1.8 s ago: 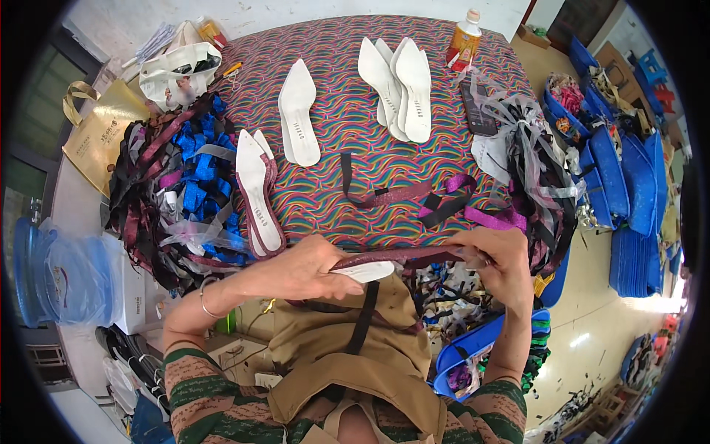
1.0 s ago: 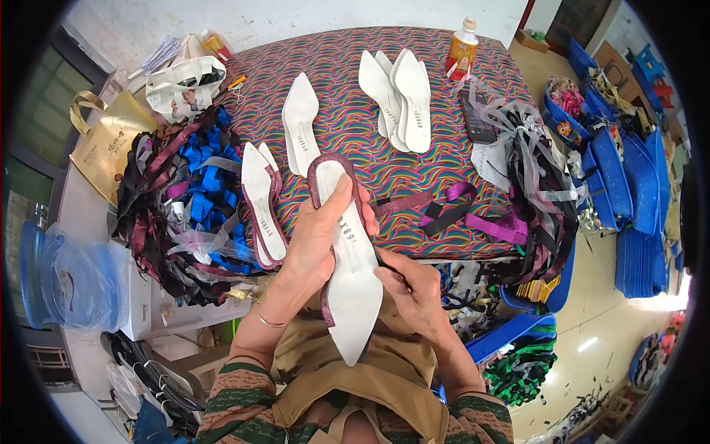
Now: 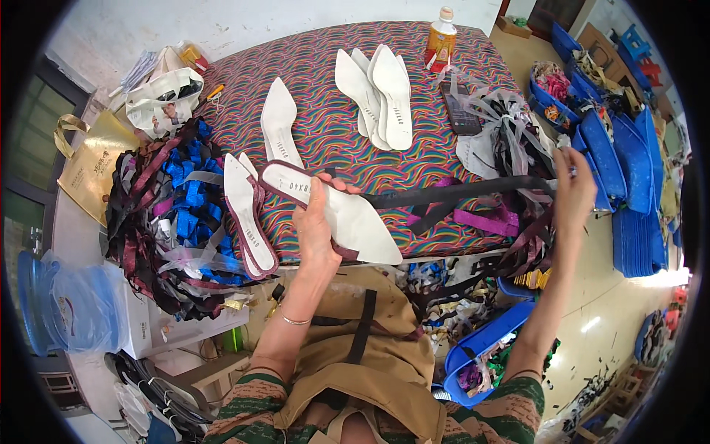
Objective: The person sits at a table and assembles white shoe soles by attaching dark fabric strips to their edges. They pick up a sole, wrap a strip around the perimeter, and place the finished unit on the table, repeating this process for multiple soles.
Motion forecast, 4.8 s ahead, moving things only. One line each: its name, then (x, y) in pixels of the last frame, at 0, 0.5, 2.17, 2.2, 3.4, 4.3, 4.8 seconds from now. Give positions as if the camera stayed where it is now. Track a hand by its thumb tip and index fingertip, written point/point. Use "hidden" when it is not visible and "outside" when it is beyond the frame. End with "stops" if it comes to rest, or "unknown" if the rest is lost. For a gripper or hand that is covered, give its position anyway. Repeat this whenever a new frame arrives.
white pointed shoe sole: (331, 213) (337, 221) (353, 258) (350, 255) (367, 234) (281, 224) (254, 189)
maroon and black fabric strip: (460, 191) (431, 196) (434, 204) (434, 204) (434, 204) (434, 204) (405, 200)
small metal thread snips: (570, 166) (377, 216) (396, 204) (393, 215) (432, 262) (441, 217) (411, 199)
left hand: (317, 178)/(330, 179) (316, 192)/(328, 191) (370, 238)/(380, 245) (362, 230)/(374, 242) (368, 246)/(377, 241) (290, 259)/(268, 224) (284, 222)/(266, 200)
right hand: (564, 157)/(567, 158) (385, 227)/(375, 227) (367, 221)/(374, 219) (364, 227)/(372, 222) (407, 258)/(405, 255) (407, 223)/(400, 216) (410, 200)/(407, 185)

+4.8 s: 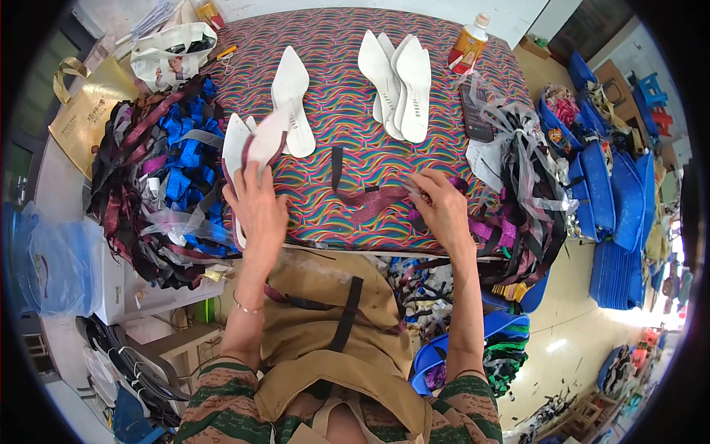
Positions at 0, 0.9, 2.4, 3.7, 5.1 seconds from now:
white pointed shoe sole: (262, 155) (246, 165) stops
white pointed shoe sole: (292, 100) (292, 100) (318, 111) (358, 245) (367, 210)
maroon and black fabric strip: (413, 193) (405, 208) (366, 209) (395, 245) (391, 224)
small metal thread snips: (419, 193) (453, 196) (375, 167) (451, 207) (393, 286)
left hand: (283, 195)/(267, 169) (411, 190)/(418, 166) (282, 106)/(302, 102) (373, 226)/(376, 214) (371, 212)/(384, 212)
right hand: (418, 194)/(418, 178) (421, 195)/(421, 202) (350, 171)/(347, 167) (405, 211)/(406, 207) (382, 270)/(385, 261)

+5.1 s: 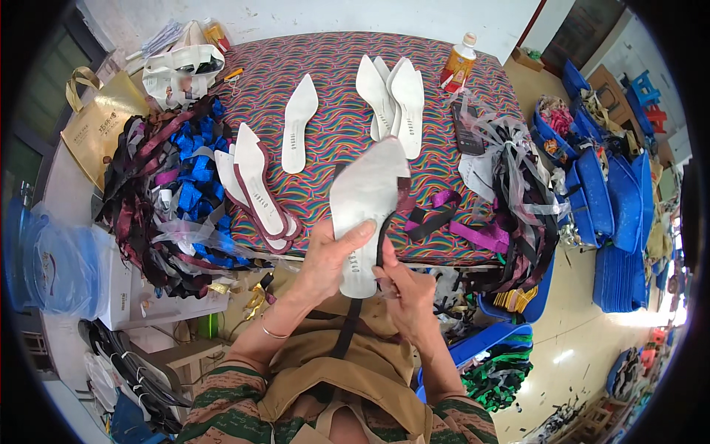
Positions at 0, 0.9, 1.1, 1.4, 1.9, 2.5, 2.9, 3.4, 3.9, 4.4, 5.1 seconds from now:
white pointed shoe sole: (364, 216) (337, 190) (303, 187) (296, 201) (367, 277) (312, 261) (353, 287) (348, 254) (268, 111) (311, 168) (311, 168)
maroon and black fabric strip: (386, 231) (366, 191) (335, 177) (371, 246) (390, 268) (361, 230) (388, 276) (418, 274) (459, 355) (450, 351) hidden
maroon and black fabric strip: (313, 316) (313, 316) (313, 316) (313, 316) (313, 316) (313, 316) (313, 316) (313, 316) (313, 316) (313, 316) (280, 299)
small metal thread snips: (390, 289) (393, 271) (388, 295) (403, 290) hidden hidden hidden (455, 274) (452, 348) (416, 308) (307, 307)
left hand: (367, 218)/(379, 218) (364, 212)/(370, 206) (333, 192)/(348, 188) (311, 186)/(329, 186) (363, 293)/(361, 264) (352, 249)/(354, 253) (352, 308)/(352, 267) (333, 251)/(342, 252) (266, 135)/(285, 112) (338, 260)/(348, 252) (257, 285)/(258, 286)
right hand: (380, 274)/(382, 265) (373, 272)/(372, 247) (379, 282)/(377, 267) (380, 279)/(381, 267) (414, 280)/(408, 264) (426, 267)/(431, 248) (393, 284)/(388, 268) (433, 279)/(428, 285) (454, 349)/(457, 355) (412, 306)/(410, 306) (309, 313)/(311, 308)

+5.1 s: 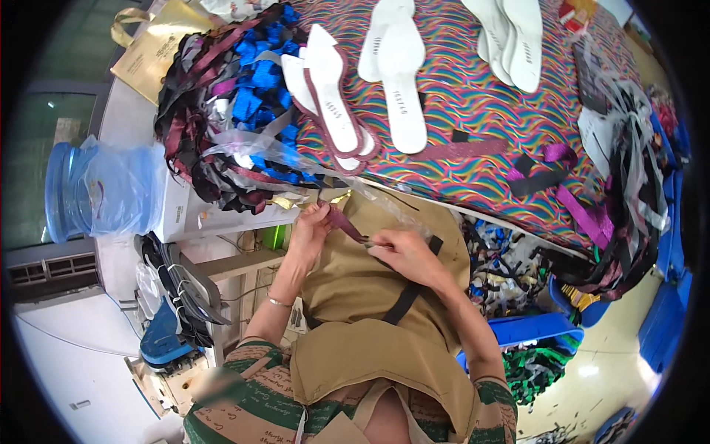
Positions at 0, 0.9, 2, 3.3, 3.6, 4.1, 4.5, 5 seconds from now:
white pointed shoe sole: (403, 83) (403, 83) (403, 83) (420, 184) (421, 200) (424, 181) (432, 191) (461, 170)
maroon and black fabric strip: (346, 225) (424, 231) (444, 158) (482, 169) (475, 200) (472, 172) (474, 189) (500, 170)
small metal thread snips: (372, 243) (475, 266) (483, 191) (519, 201) (563, 177) (474, 234) (472, 245) (500, 227)
left hand: (323, 206)/(323, 208) (392, 201)/(410, 199) (431, 164)/(434, 158) (440, 168)/(447, 152) (447, 192)/(455, 169) (443, 161)/(454, 151) (457, 173)/(470, 152) (459, 174)/(477, 169)
right hand: (372, 251)/(376, 246) (434, 268)/(436, 260) (445, 174)/(446, 161) (488, 172)/(486, 161) (494, 182)/(498, 170) (456, 210)/(451, 202) (456, 222)/(447, 203) (472, 185)/(470, 189)

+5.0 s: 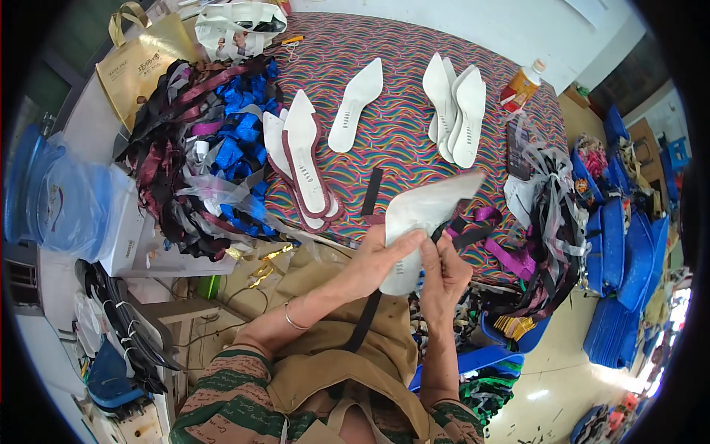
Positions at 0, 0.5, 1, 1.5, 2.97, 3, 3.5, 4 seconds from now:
white pointed shoe sole: (415, 231) (416, 235) (399, 214) (346, 192) (388, 265) (386, 262) (404, 218) (374, 181)
maroon and black fabric strip: (442, 230) (455, 237) (434, 209) (419, 248) (421, 258) (420, 258) (444, 262) (521, 241)
small metal thread snips: (446, 269) (470, 251) (445, 274) (422, 294) (430, 296) (429, 294) (448, 295) hidden
left hand: (417, 234)/(428, 230) (429, 264)/(432, 261) (422, 232)/(425, 227) (350, 175)/(373, 186) (412, 188)/(420, 206) (411, 184)/(419, 202) (420, 196)/(434, 209) (375, 137)/(388, 147)
right hand: (424, 242)/(421, 244) (432, 246)/(437, 243) (416, 249)/(420, 233) (408, 280)/(410, 267) (408, 276)/(411, 264) (407, 276)/(410, 265) (428, 278)/(425, 272) (602, 293)/(594, 300)

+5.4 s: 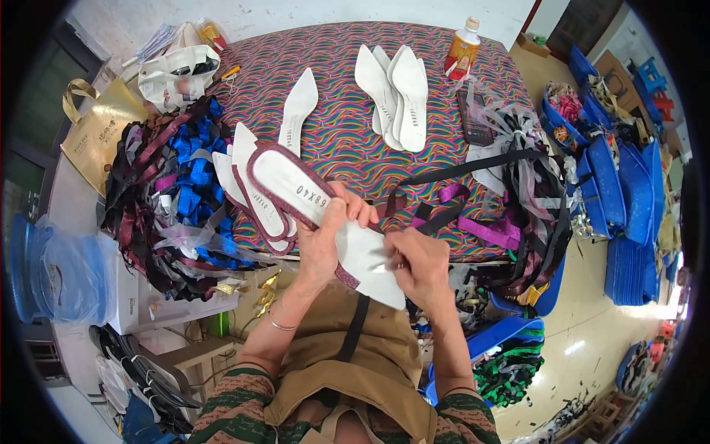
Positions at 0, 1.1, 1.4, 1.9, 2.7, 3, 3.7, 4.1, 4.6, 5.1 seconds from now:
white pointed shoe sole: (251, 186) (251, 186) (251, 186) (251, 186) (251, 186) (248, 175) (245, 157) (245, 152) (262, 134) (258, 142)
white pointed shoe sole: (328, 222) (360, 262) (346, 243) (359, 276) (256, 182) (246, 190) (251, 154) (246, 150) (263, 132) (258, 140)
white pointed shoe sole: (296, 113) (296, 113) (296, 113) (296, 113) (296, 113) (296, 113) (293, 116) (333, 132) (306, 160) (311, 192)
stack of maroon-edged white soles: (237, 193) (237, 193) (237, 193) (237, 193) (261, 220) (257, 209) (245, 162) (243, 156) (260, 138) (255, 145)
small metal thread snips: (390, 262) (411, 221) (398, 271) (422, 223) (348, 190) (352, 184) (361, 171) (366, 163) (346, 209) (396, 196)
left hand: (337, 194)/(347, 201) (378, 234)/(381, 241) (362, 220)/(364, 232) (390, 282)/(378, 268) (252, 211)/(241, 207) (266, 201)/(257, 192) (259, 178)/(231, 151) (257, 151)/(252, 141) (275, 144)/(272, 136) (322, 179)/(325, 179)
right hand: (393, 254)/(391, 240) (382, 226)/(389, 225) (373, 273)/(379, 275) (401, 210)/(405, 221) (329, 188)/(328, 205) (292, 214)/(302, 228) (299, 148)/(309, 148) (345, 172)/(351, 175) (325, 214)/(333, 218) (405, 197)/(400, 187)

